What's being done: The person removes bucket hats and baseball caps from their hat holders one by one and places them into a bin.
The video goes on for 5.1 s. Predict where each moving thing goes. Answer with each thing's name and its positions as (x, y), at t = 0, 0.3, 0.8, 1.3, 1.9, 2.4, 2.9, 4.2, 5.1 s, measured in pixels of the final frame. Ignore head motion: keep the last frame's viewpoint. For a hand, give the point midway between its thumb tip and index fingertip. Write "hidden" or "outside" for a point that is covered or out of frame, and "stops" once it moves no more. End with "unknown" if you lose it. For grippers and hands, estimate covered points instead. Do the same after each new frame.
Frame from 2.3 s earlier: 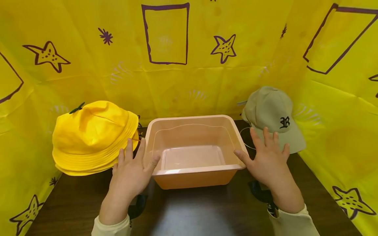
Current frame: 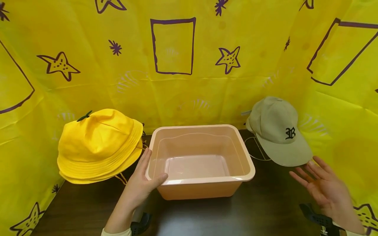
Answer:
right hand: (313, 160) (311, 160) (312, 162) (312, 160) (317, 159) (308, 156) (310, 156) (301, 154) (309, 152)

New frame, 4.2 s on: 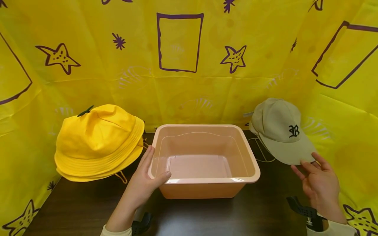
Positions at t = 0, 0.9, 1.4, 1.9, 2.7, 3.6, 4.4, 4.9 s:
khaki baseball cap with gothic B: (282, 130) (288, 127) (291, 122) (293, 119) (297, 114) (281, 115) (253, 128) (236, 139)
right hand: (306, 156) (315, 154) (321, 150) (326, 148) (333, 145) (326, 139) (302, 139) (283, 140)

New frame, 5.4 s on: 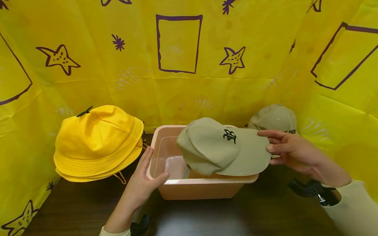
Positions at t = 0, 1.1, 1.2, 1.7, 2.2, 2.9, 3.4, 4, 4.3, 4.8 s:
khaki baseball cap with gothic B: (221, 148) (203, 155) (201, 155) (195, 157) (196, 160) (198, 163) (194, 166) (187, 166) (184, 166) (181, 166)
right hand: (262, 141) (231, 139) (229, 140) (220, 142) (220, 149) (216, 155) (205, 163) (191, 175) (186, 178) (181, 180)

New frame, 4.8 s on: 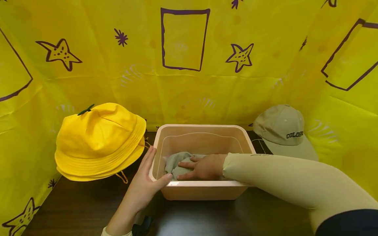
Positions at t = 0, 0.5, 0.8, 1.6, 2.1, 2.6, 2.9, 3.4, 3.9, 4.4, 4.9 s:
khaki baseball cap with gothic B: (184, 167) (184, 166) (183, 167) (183, 166) (186, 166) (202, 169) stops
right hand: (184, 181) (187, 183) (188, 184) (188, 185) (188, 184) (185, 167) (197, 150) (265, 137) (313, 136) (345, 146) (329, 152)

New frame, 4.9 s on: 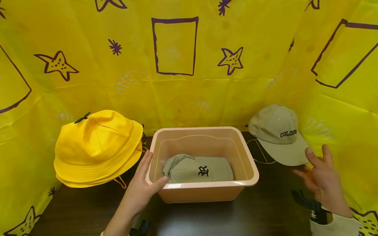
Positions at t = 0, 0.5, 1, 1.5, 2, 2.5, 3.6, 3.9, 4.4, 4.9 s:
khaki baseball cap with COLORADO lettering: (278, 134) (278, 134) (278, 135) (278, 135) (279, 135) (280, 135) (282, 122) (283, 121) (281, 118) (272, 119)
right hand: (321, 149) (310, 152) (304, 153) (301, 153) (300, 153) (304, 154) (309, 142) (311, 140) (313, 139) (309, 136)

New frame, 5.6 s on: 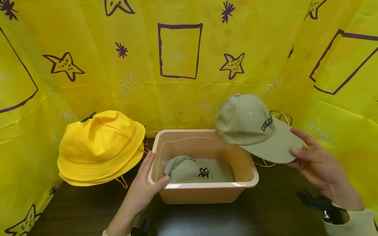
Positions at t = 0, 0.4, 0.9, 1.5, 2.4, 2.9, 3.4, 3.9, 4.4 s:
khaki baseball cap with COLORADO lettering: (256, 128) (243, 134) (224, 142) (205, 154) (197, 159) (198, 161) (199, 161) (199, 162) (197, 166)
right hand: (292, 139) (279, 140) (256, 142) (234, 145) (223, 150) (225, 153) (227, 152) (228, 153) (225, 153)

